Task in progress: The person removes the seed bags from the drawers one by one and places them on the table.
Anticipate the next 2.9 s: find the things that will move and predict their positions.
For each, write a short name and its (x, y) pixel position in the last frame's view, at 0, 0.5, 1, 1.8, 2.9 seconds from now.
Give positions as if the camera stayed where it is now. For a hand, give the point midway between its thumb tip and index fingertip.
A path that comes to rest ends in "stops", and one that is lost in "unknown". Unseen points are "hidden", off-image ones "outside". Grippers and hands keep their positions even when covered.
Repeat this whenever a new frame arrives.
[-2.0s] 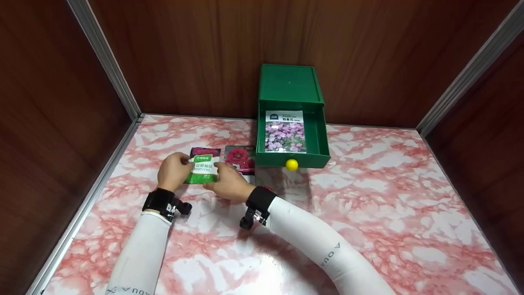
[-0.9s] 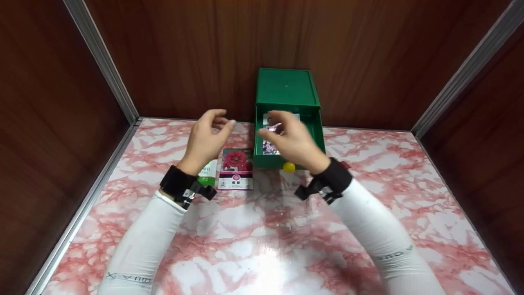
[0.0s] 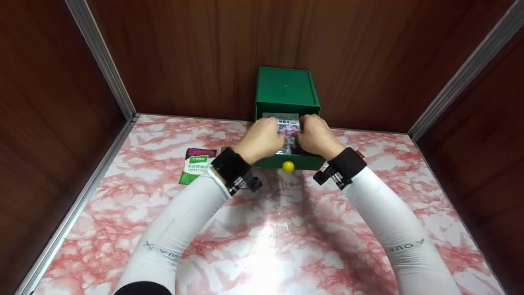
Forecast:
left hand: (285, 132) (285, 141) (287, 139) (286, 125) (266, 123)

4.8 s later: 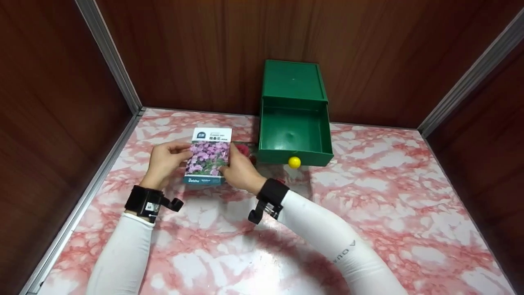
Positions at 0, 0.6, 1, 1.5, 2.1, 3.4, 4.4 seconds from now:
pink-purple flower seed packet: (208, 156) (191, 159) (176, 158) (169, 160) (168, 161) (162, 160) (162, 160)
left hand: (196, 146) (180, 149) (166, 147) (159, 150) (158, 151) (236, 108) (252, 102)
right hand: (228, 150) (212, 164) (207, 174) (210, 176) (214, 179) (281, 179) (284, 188)

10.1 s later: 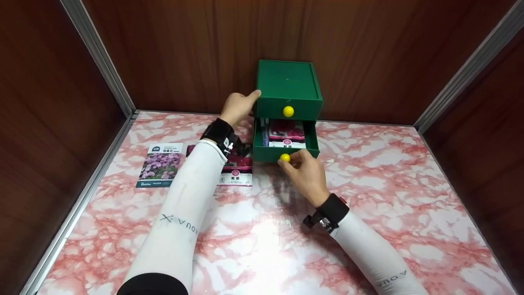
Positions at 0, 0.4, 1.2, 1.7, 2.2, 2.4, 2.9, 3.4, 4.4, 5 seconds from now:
green drawer with yellow knob: (286, 145) (286, 151) (287, 156) stops
red flower seed packet: (287, 134) (287, 134) (287, 134) (287, 134) (287, 134) (287, 134) (288, 147) stops
left hand: (259, 97) (260, 96) (259, 97) (258, 98) (250, 101) (262, 108) (280, 133) (284, 146) (279, 144) (277, 139)
right hand: (289, 158) (289, 168) (289, 176) (290, 176) (309, 153) (311, 142) (304, 144) (303, 150) (302, 148) (307, 138)

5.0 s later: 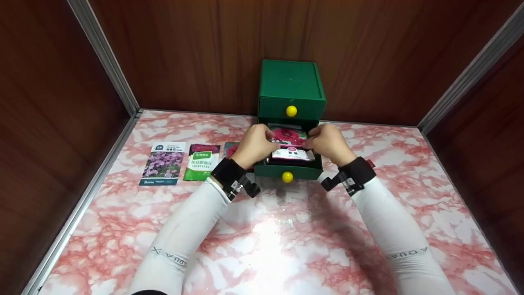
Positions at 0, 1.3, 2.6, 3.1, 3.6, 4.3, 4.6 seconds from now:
red flower seed packet: (290, 144) (323, 152) (347, 167) (335, 168) (330, 165) (330, 166) (332, 158)
left hand: (280, 139) (310, 153) (351, 195) (338, 196) (330, 193) (329, 192) (334, 197)
right hand: (309, 138) (342, 147) (365, 160) (349, 163) (344, 164) (344, 162) (347, 159)

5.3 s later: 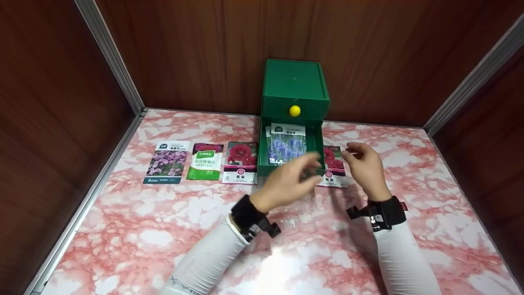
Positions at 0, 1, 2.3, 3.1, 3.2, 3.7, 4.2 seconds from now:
lavender seed packet: (288, 143) (290, 143) (290, 141) (290, 140) (290, 140) (296, 144) (308, 153)
left hand: (324, 164) (290, 149) (291, 155) (288, 150) (288, 151) (291, 150) (300, 158)
right hand: (348, 145) (307, 145) (305, 149) (308, 138) (309, 136) (316, 138) (326, 148)

